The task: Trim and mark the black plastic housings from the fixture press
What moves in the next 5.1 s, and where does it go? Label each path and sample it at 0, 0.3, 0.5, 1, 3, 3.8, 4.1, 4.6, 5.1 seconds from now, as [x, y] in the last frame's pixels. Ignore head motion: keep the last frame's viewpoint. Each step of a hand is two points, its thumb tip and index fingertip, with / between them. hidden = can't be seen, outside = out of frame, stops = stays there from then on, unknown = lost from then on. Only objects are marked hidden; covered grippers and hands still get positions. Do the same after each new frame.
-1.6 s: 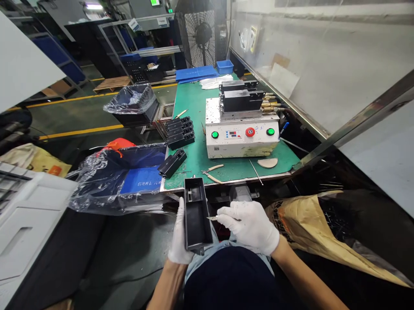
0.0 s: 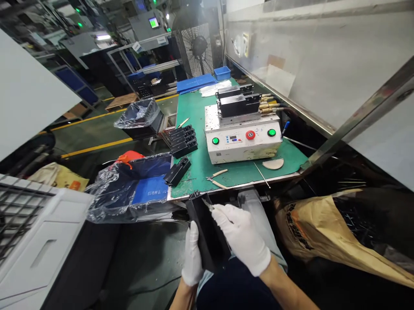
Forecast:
black plastic housing: hidden hidden [201, 233] [201, 233] [201, 225] [206, 232] stops
slim trimming knife: [215, 210] [204, 213] [203, 214] [203, 216] [212, 209] [226, 199] [221, 192] [220, 188] [214, 204]
right hand: [216, 209]/[209, 211] [205, 214]/[199, 217] [203, 214]/[197, 216] [204, 215]/[198, 221] [215, 206]/[208, 209] [224, 200]/[216, 202] [217, 193]/[217, 202] [214, 191]/[221, 198] [210, 201]/[225, 208]

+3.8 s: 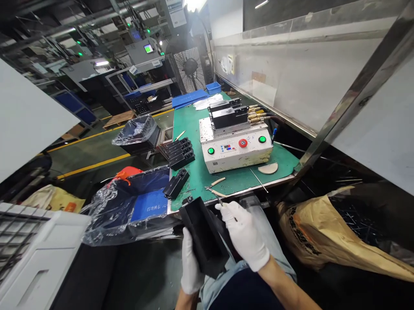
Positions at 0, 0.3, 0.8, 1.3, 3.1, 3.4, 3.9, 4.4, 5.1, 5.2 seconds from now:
black plastic housing: [206, 242] [208, 245] [210, 246] [208, 244] [200, 207] [189, 194] [188, 189] stops
black plastic housing: [176, 184] [176, 184] [176, 184] [176, 184] [176, 184] [176, 184] [178, 180] [151, 199] [153, 213] [152, 216]
slim trimming knife: [224, 206] [218, 199] [217, 196] [212, 211] [230, 230] [229, 232] [235, 224] [205, 221] [197, 233] [200, 229]
right hand: [221, 207]/[214, 210] [214, 200]/[216, 209] [212, 199]/[219, 206] [208, 209]/[224, 216] [231, 227]/[229, 241] [231, 235]/[226, 241] [237, 227]/[233, 237] [206, 219]/[202, 227] [195, 231]/[197, 245] [198, 228]/[199, 239]

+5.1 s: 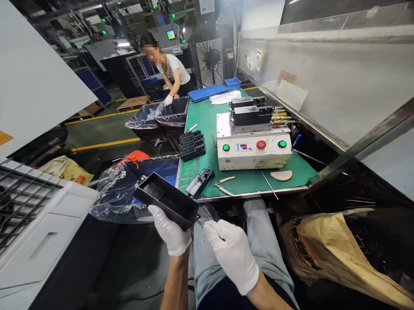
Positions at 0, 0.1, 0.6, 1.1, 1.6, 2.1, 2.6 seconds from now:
black plastic housing: [168, 201] [167, 204] [180, 203] [194, 208] [207, 216] [222, 234] [222, 232]
slim trimming knife: [208, 227] [211, 225] [217, 223] [225, 227] [228, 224] [239, 205] [230, 212]
left hand: [149, 205]/[154, 194] [149, 207]/[153, 194] [165, 201]/[174, 191] [181, 199]/[196, 192] [197, 201]/[210, 206] [212, 212]/[229, 221] [207, 216]/[215, 211]
right hand: [207, 225]/[206, 239] [210, 223]/[208, 234] [217, 223]/[215, 226] [224, 226]/[225, 231] [229, 223]/[230, 227] [239, 204]/[238, 206] [230, 209]/[222, 219]

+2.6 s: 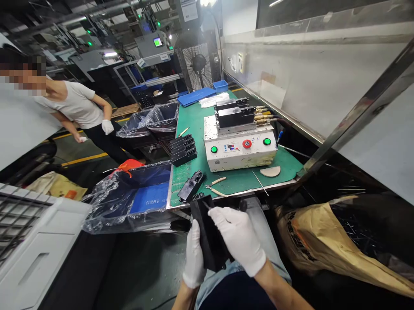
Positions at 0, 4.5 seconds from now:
black plastic housing: [209, 232] [190, 201]
slim trimming knife: [215, 212] [200, 243]
left hand: [195, 218]/[205, 213] [176, 199]/[186, 194]
right hand: [214, 209]/[208, 219] [207, 234]/[208, 254]

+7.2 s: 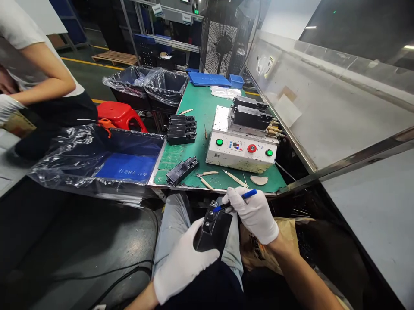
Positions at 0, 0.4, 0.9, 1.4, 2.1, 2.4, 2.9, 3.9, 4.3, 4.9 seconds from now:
black plastic housing: [214, 229] [211, 230] [205, 228] [202, 222] [182, 198] [181, 198] [169, 193] [155, 201] [164, 218] [170, 229]
blue marker pen: [235, 201] [228, 205] [216, 214] [211, 216] [187, 244] [201, 244] [208, 239] [174, 256] [215, 193] [234, 186]
left hand: [216, 252]/[214, 220] [215, 251]/[214, 221] [212, 244]/[210, 216] [211, 234]/[208, 214] [189, 195]/[186, 189] [187, 194]/[184, 189] [158, 185]/[177, 188] [160, 198]/[162, 203] [179, 205]/[191, 211] [178, 215]/[194, 222]
right hand: [226, 187]/[224, 203] [221, 191]/[221, 207] [210, 207]/[213, 215] [211, 209]/[211, 218] [194, 246]/[184, 239] [208, 244]/[199, 240] [212, 240]/[205, 238] [176, 254]/[162, 250] [212, 193]/[210, 196] [225, 182]/[220, 187]

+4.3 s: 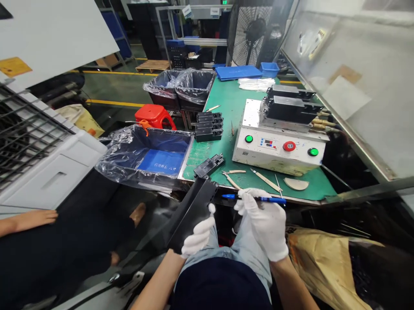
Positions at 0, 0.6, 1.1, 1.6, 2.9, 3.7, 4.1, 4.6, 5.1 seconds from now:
black plastic housing: [209, 166] [209, 166] [209, 166] [209, 166] [206, 184] [210, 186] [195, 182] [192, 185] [194, 186]
black plastic housing: [193, 214] [198, 225] [202, 228] [205, 155] [210, 143] stops
blue marker pen: [254, 199] [266, 193] [269, 187] [287, 207] [243, 245] [227, 246] [240, 243] [234, 245] [225, 255]
left hand: [206, 202]/[217, 210] [205, 212]/[221, 222] [210, 209]/[223, 215] [210, 162]/[207, 150] [210, 181]/[205, 172] [214, 182]/[207, 173] [188, 173]/[208, 173] [195, 179]/[205, 174] [202, 182]/[207, 180]
right hand: [243, 195]/[239, 198] [258, 185]/[251, 189] [264, 180]/[255, 184] [282, 200]/[273, 202] [232, 232]/[225, 225] [218, 238]/[209, 229] [228, 229]/[219, 226] [223, 231]/[213, 227] [214, 241]/[204, 238]

